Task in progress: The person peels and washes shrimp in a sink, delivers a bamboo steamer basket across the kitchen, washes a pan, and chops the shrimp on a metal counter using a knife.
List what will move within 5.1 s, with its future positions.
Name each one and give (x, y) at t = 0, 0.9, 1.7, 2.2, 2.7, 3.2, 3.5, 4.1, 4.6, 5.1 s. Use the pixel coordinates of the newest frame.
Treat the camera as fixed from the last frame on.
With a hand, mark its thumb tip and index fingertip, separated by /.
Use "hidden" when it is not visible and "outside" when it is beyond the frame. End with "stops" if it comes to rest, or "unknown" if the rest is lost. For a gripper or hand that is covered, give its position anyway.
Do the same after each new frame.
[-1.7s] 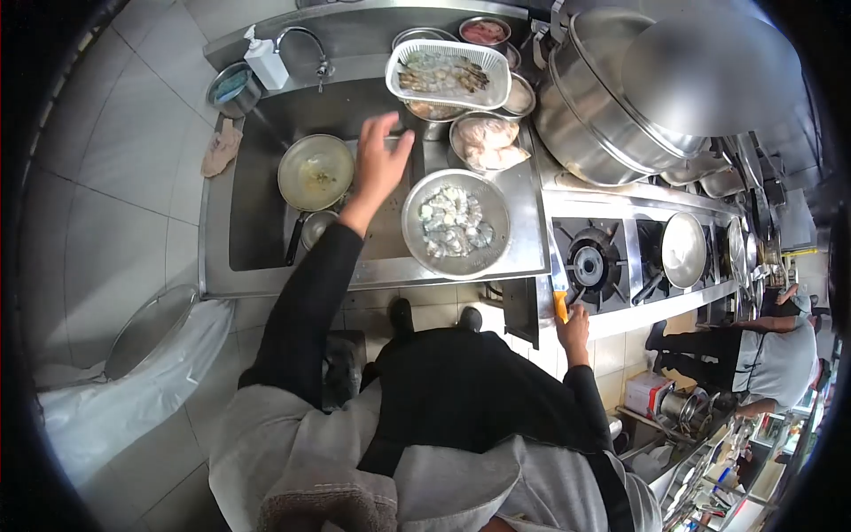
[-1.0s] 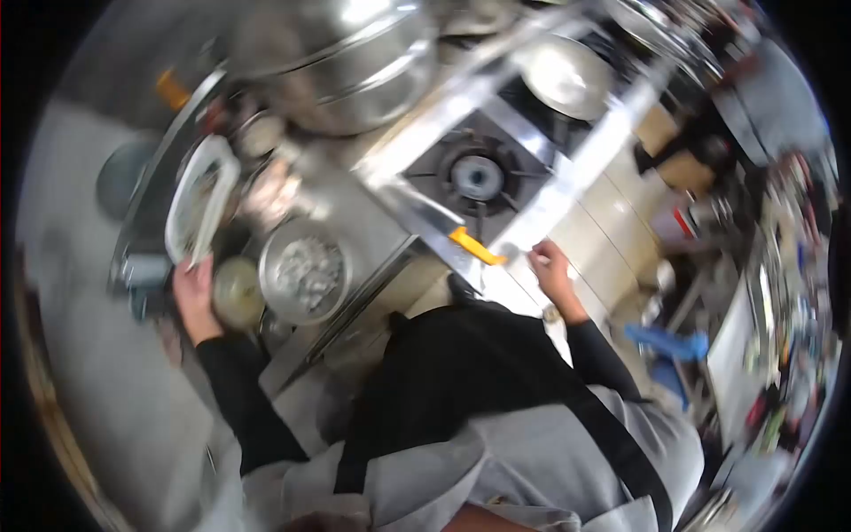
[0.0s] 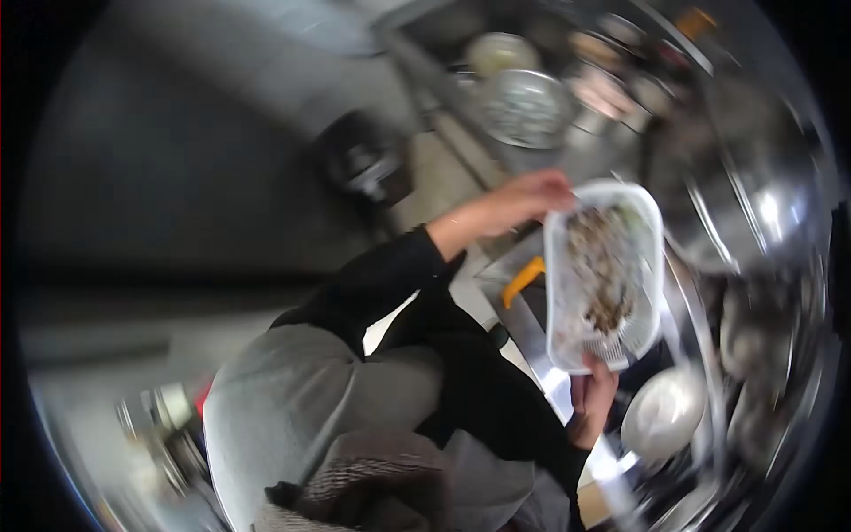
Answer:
white plastic basket of shrimp: (602, 275) (448, 318) (260, 322) (276, 321) hidden hidden hidden hidden hidden hidden
knife with orange handle: (532, 271) (532, 271) (532, 271) (532, 271) (532, 271) (532, 271) (532, 271) (532, 271) (532, 271) (570, 261)
refrigerator door: hidden (219, 477) (238, 471) (233, 442) (251, 414) hidden hidden hidden (149, 374) (149, 374)
silver frying pan with black handle: (664, 412) (664, 412) (664, 412) (664, 412) (664, 412) (664, 412) (666, 417) (671, 480) stops
left hand: (568, 202)/(570, 198) outside outside (232, 479)/(233, 469) (187, 519)/(167, 495) (445, 186)/(445, 193) (451, 222)/(446, 223) (409, 271)/(408, 270) (435, 299)/(433, 300) (439, 274)/(440, 277)
right hand: (590, 353)/(597, 330) (502, 349)/(493, 329) (282, 327)/(284, 330) (410, 397)/(416, 397) (507, 313)/(518, 295) (589, 344)/(604, 351) (605, 380)/(601, 393) (629, 471)/(622, 475) (531, 316)/(542, 301) (543, 300)/(569, 293)

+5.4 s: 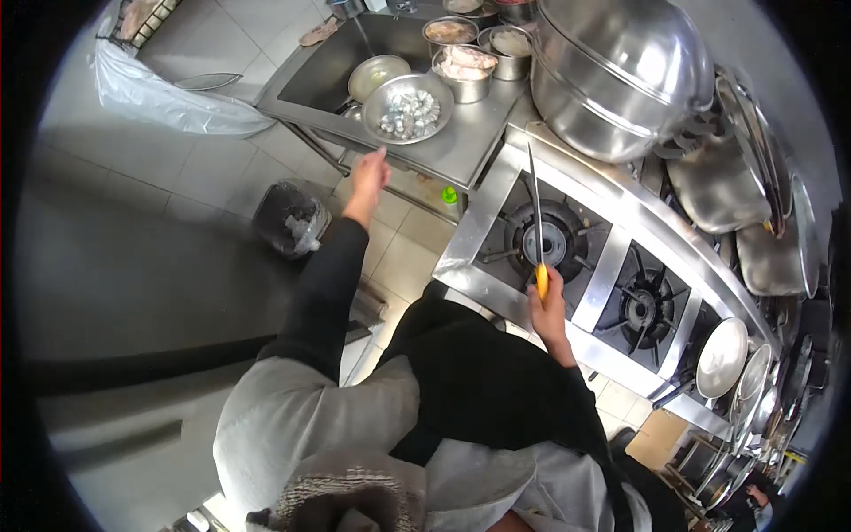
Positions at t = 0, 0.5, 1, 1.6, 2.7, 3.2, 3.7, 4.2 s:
knife with orange handle: (539, 233) (508, 253) (480, 202) (496, 232) (501, 238) (496, 230) (492, 215) (485, 207)
round steel colander bowl: (407, 109) (400, 99) (390, 76) (362, 69) (450, 24) stops
pile of peeled shrimp: (410, 114) (397, 99) (432, 116) stops
left hand: (382, 155)/(383, 160) (380, 121)/(365, 83) (378, 112)/(368, 72) (355, 86)/(344, 86) (427, 144)/(431, 131) (458, 136)/(456, 138) (449, 161)/(452, 157) (456, 152)/(455, 150)
right hand: (532, 285)/(545, 268) (506, 274)/(512, 261) (477, 211)/(482, 200) (500, 272)/(510, 264) (507, 269)/(506, 279) (493, 251)/(489, 264) (497, 226)/(495, 227) (489, 216)/(494, 206)

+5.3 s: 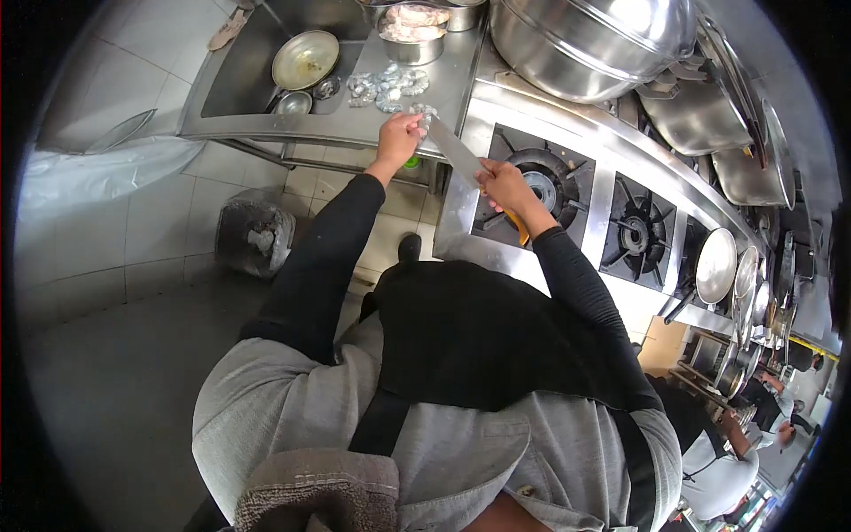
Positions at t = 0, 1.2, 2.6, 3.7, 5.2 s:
knife with orange handle: (469, 168) (485, 181) (473, 166) (469, 175) (466, 163)
left hand: (422, 130)/(422, 115) (380, 112)/(373, 99) (320, 96)/(316, 100) (425, 136)/(419, 128) (403, 114)/(400, 116)
right hand: (479, 176)/(479, 163) (511, 203)/(510, 188) (496, 188)/(495, 177) (482, 188)/(479, 178) (506, 178)/(506, 167)

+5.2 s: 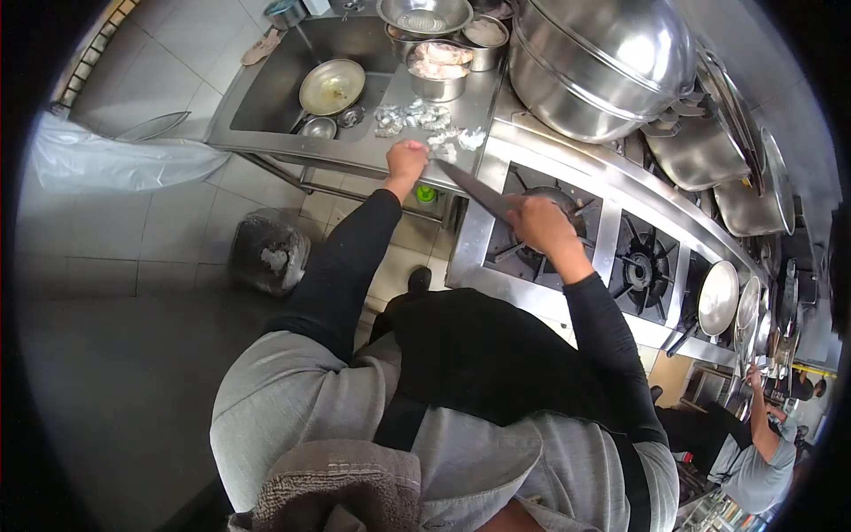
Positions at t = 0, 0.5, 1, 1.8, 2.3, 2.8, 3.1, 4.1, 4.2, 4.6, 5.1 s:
knife with orange handle: (484, 196) (484, 203) (491, 229) (475, 201) (467, 200) (477, 173) (483, 205) (484, 212) (481, 210) (459, 187) (458, 186)
left hand: (425, 147)/(422, 149) (440, 135)/(435, 124) (431, 162)/(429, 149) (438, 162)/(432, 156) (436, 157)/(429, 153) (423, 127)/(421, 115) (416, 145)/(414, 136) (430, 164)/(426, 154) (428, 162)/(422, 153) stops
right hand: (520, 211)/(519, 201) (513, 223)/(511, 211) (507, 245)/(503, 246) (487, 211)/(484, 206) (480, 211)/(480, 209) (502, 194)/(503, 188) (508, 221)/(509, 211) (497, 227)/(495, 220) (498, 226)/(495, 218) (474, 202)/(474, 196) (469, 201)/(468, 197)

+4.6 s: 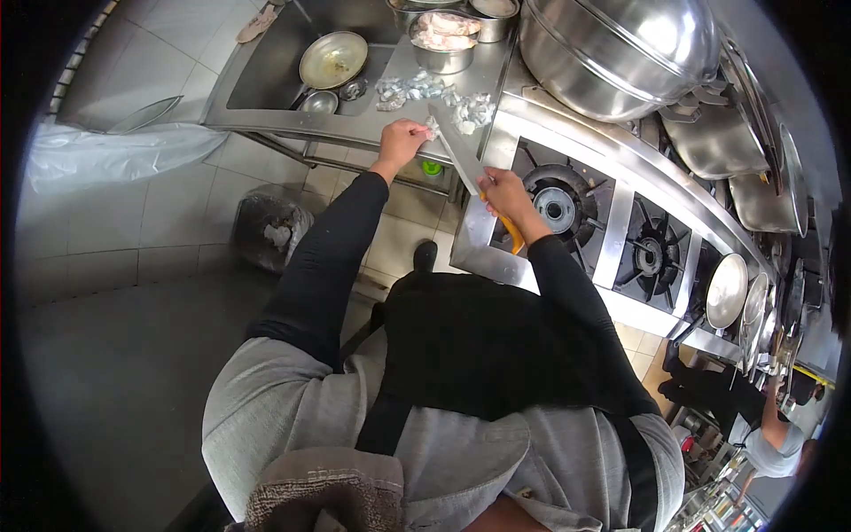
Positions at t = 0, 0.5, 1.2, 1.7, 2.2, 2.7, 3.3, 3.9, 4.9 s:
knife with orange handle: (465, 164) (464, 162) (468, 162) (483, 181) (457, 158) (451, 164) (473, 163) (480, 174) (467, 171)
left hand: (429, 133)/(424, 130) (430, 133)/(425, 132) (401, 102)/(395, 94) (427, 136)/(423, 124) (422, 134)/(417, 128) (420, 131)/(415, 126) (419, 103)/(411, 97) (402, 132)/(402, 121) (420, 133)/(414, 127)
right hand: (481, 180)/(482, 173) (476, 179)/(475, 174) (496, 175)/(497, 166) (500, 199)/(496, 196) (473, 174)/(469, 174) (463, 179)/(461, 172) (494, 179)/(497, 172) (503, 196)/(501, 186) (486, 187)/(481, 180)

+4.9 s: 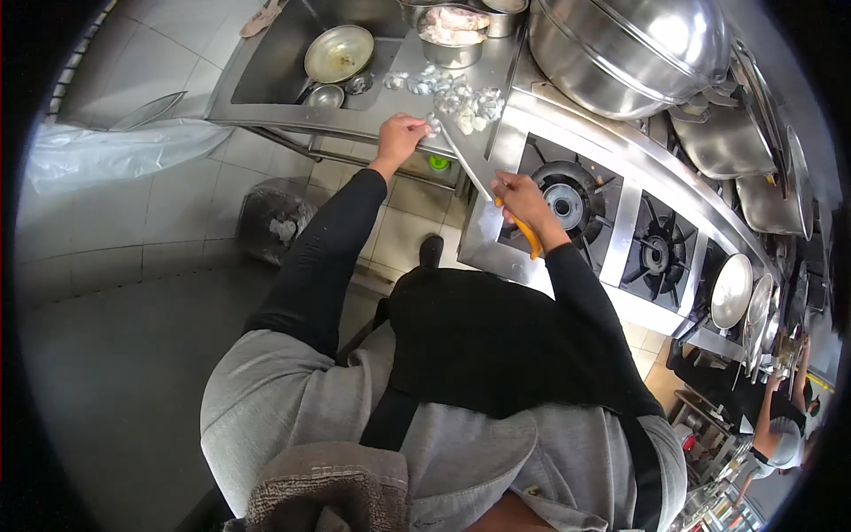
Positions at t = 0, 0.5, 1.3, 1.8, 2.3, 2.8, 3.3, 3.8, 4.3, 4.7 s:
knife with orange handle: (476, 168) (464, 162) (461, 152) (480, 176) (451, 147) (452, 158) (488, 150) (483, 160) (447, 152) (442, 154)
left hand: (429, 128)/(422, 122) (428, 126)/(423, 122) (405, 81)/(392, 69) (421, 128)/(407, 116) (416, 125)/(410, 121) (414, 121)/(407, 118) (425, 97)/(420, 99) (414, 127)/(408, 118) stops
right hand: (495, 184)/(491, 176) (480, 178)/(476, 167) (495, 171)/(497, 161) (496, 192)/(494, 183) (466, 162)/(462, 155) (468, 171)/(470, 159) (512, 167)/(515, 158) (504, 183)/(503, 170) (462, 167)/(458, 157) (456, 170)/(455, 158)

